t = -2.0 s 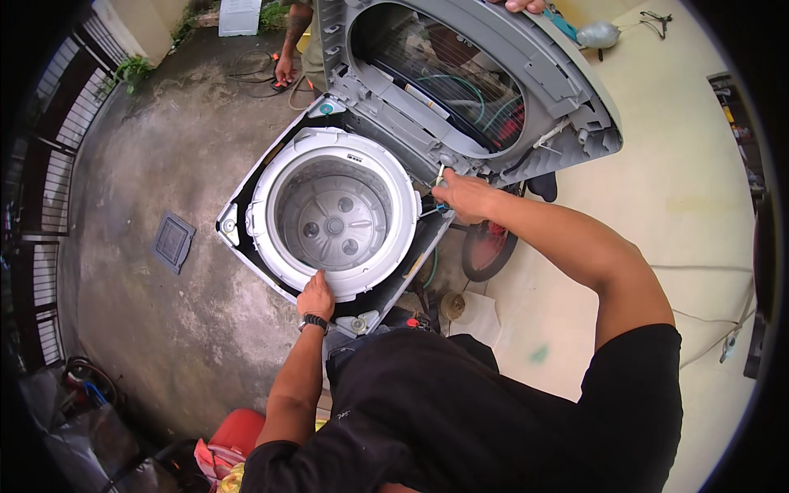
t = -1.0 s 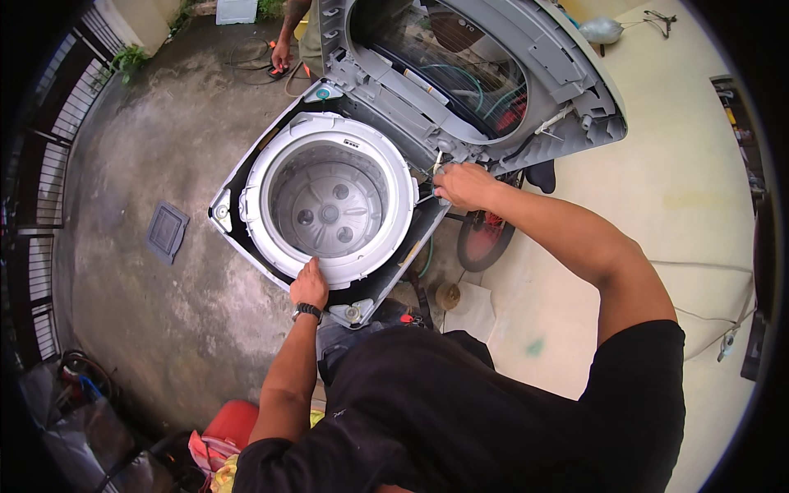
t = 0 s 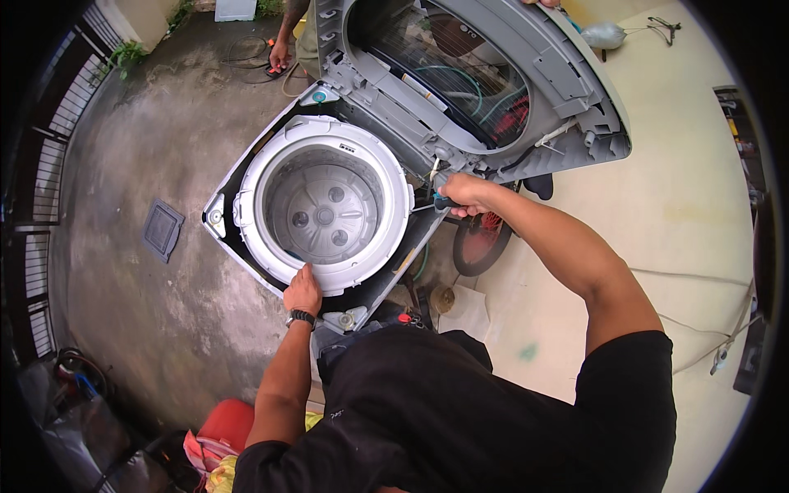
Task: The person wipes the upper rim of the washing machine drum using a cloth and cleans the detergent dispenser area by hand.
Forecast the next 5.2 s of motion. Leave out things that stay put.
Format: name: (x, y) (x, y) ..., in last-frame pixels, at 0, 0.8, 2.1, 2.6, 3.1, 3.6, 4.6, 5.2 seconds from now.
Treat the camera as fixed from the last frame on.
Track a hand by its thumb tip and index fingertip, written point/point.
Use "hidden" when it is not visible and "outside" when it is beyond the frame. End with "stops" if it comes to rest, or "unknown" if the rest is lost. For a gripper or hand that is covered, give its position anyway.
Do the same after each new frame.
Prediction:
blue and black screwdriver: (438, 203) (430, 204) (428, 204) (400, 225) (249, 279) (246, 287) (206, 180) (207, 177)
left hand: (311, 276)/(308, 265) (311, 278)/(309, 267) (307, 265)/(308, 267) (270, 271)/(271, 268) (234, 260)/(235, 252) (240, 274)/(239, 266) (242, 195)/(245, 196) (242, 194)/(242, 195)
right hand: (440, 197)/(446, 203) (441, 209)/(443, 201) (440, 214)/(440, 197) (410, 238)/(415, 223) (255, 301)/(263, 281) (257, 302)/(262, 283) (212, 189)/(216, 170) (212, 185)/(217, 166)

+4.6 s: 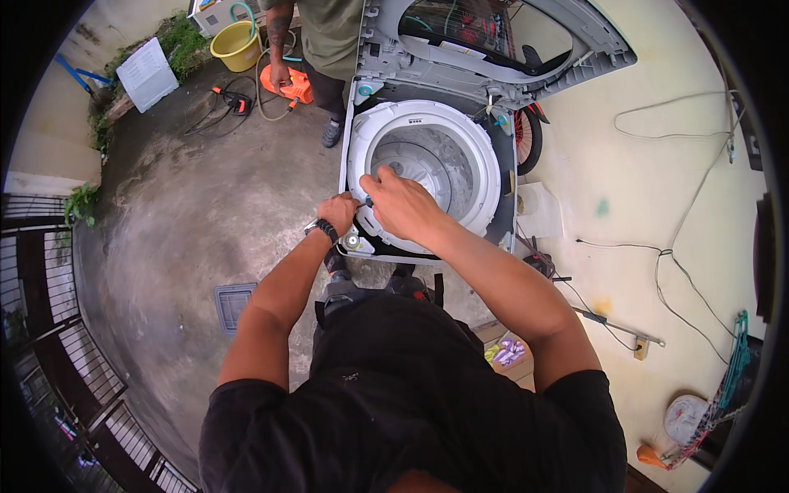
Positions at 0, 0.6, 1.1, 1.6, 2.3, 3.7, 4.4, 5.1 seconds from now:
left hand: (356, 209)/(355, 209) (353, 208)/(351, 210) (351, 206)/(350, 206) (357, 212)/(359, 202) (361, 214)/(358, 210) (360, 217)/(355, 204) (362, 220)/(361, 210) (356, 226)/(349, 214)
right hand: (380, 206)/(374, 187) (370, 204)/(361, 186) (368, 201)/(355, 189) (377, 207)/(374, 195) (368, 209)/(374, 203) (351, 211)/(353, 203) (358, 222)/(361, 208) (348, 220)/(345, 216)

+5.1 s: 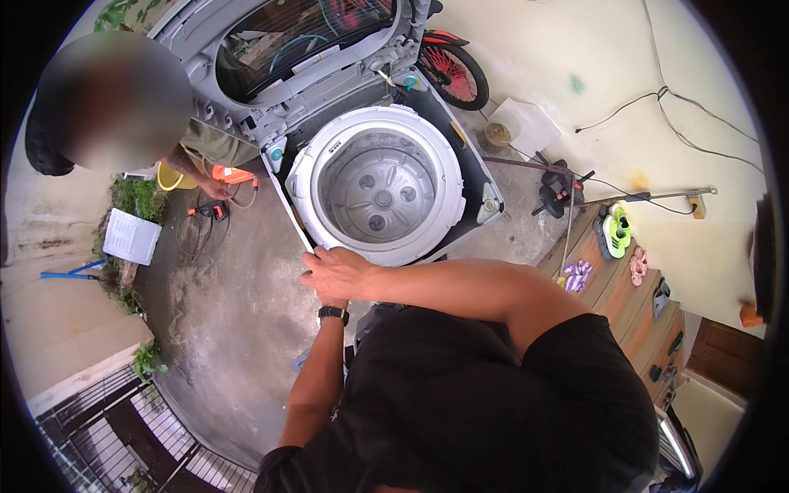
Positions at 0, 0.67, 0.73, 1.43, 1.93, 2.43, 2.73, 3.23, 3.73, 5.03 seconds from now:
blue and black screwdriver: hidden (308, 275) (306, 278) (332, 270) (336, 279) (318, 267) (310, 278) hidden hidden (322, 264)
left hand: (348, 267)/(337, 260) (331, 255)/(331, 256) (330, 257)/(331, 257) (346, 256)/(346, 254) (356, 261)/(349, 250) (342, 263)/(338, 252) (339, 268)/(322, 254) (344, 255)/(339, 247) (339, 263)/(337, 253) (338, 296)/(334, 287)
right hand: (319, 282)/(316, 280) (442, 189)/(443, 165) (443, 190)/(442, 167) (449, 187)/(445, 164) (348, 290)/(332, 284) (328, 273)/(324, 266) (322, 276)/(316, 263) (325, 275)/(323, 267) (318, 280)/(318, 270) (332, 258)/(334, 250)

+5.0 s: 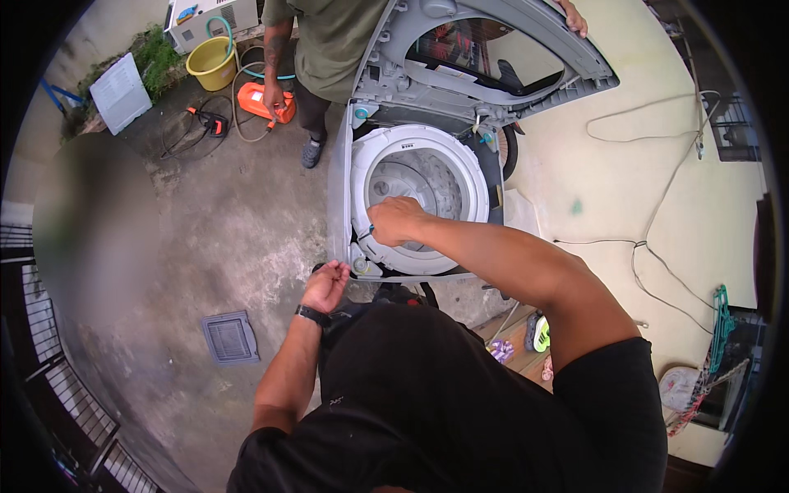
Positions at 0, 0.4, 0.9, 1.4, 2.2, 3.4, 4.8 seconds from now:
blue and black screwdriver: (367, 233) (416, 235) (475, 218) (446, 180) (436, 119) (401, 93) hidden
left hand: (337, 272)/(336, 262) (333, 258)/(339, 259) (396, 225)/(389, 221) (386, 204)/(383, 199) (375, 170)/(371, 166) (375, 133)/(377, 130) (379, 145)/(384, 132)
right hand: (384, 232)/(384, 227) (428, 244)/(429, 230) (495, 232)/(491, 216) (460, 191)/(461, 182) (422, 138)/(434, 127) (405, 99)/(404, 86) (396, 101)/(395, 97)

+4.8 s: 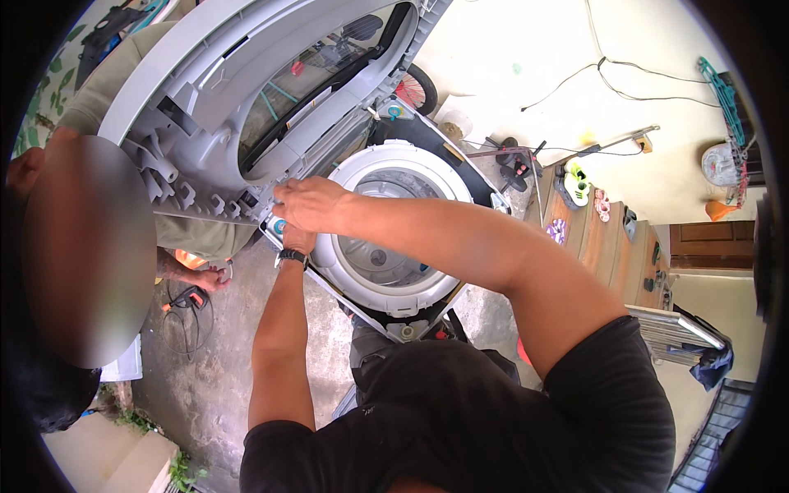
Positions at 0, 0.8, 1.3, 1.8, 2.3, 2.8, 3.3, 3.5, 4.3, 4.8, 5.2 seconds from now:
right hand: (291, 218)/(285, 211) (283, 210)/(278, 208) (287, 212)/(283, 203) (287, 206)/(284, 204) (283, 212)/(278, 209) (290, 206)/(290, 205) (287, 207)/(283, 207) (287, 211)/(280, 210) (286, 219)/(279, 205) (292, 201)/(286, 192) (294, 213)/(287, 208)

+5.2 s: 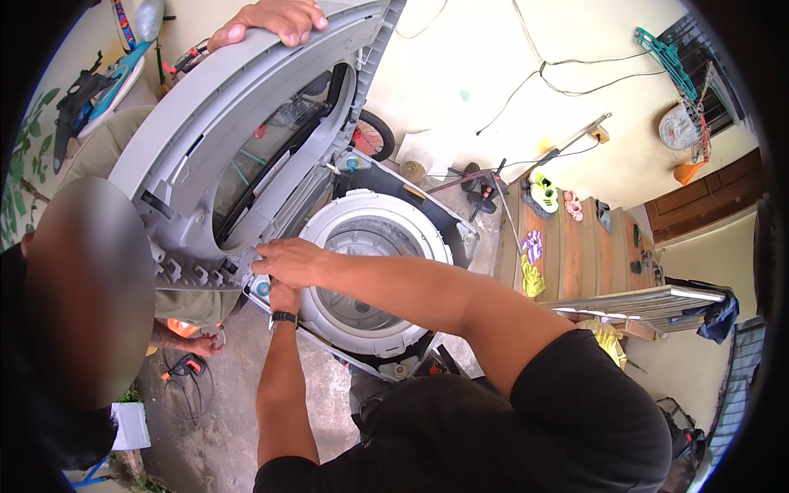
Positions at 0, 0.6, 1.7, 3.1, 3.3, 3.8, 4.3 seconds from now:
blue and black screwdriver: hidden hidden (267, 272) (538, 301) (541, 299) stops
left hand: (299, 277)/(293, 269) (301, 273)/(292, 266) (291, 280)/(285, 271) (471, 342)/(462, 337) (466, 337)/(452, 337) (489, 348)/(466, 330) (492, 344)/(469, 336)
right hand: (277, 273)/(270, 269) (280, 267)/(269, 256) (276, 268)/(263, 254) (538, 319)/(525, 311) (535, 308)/(531, 307) (536, 297)/(541, 298) (543, 253)/(544, 250)

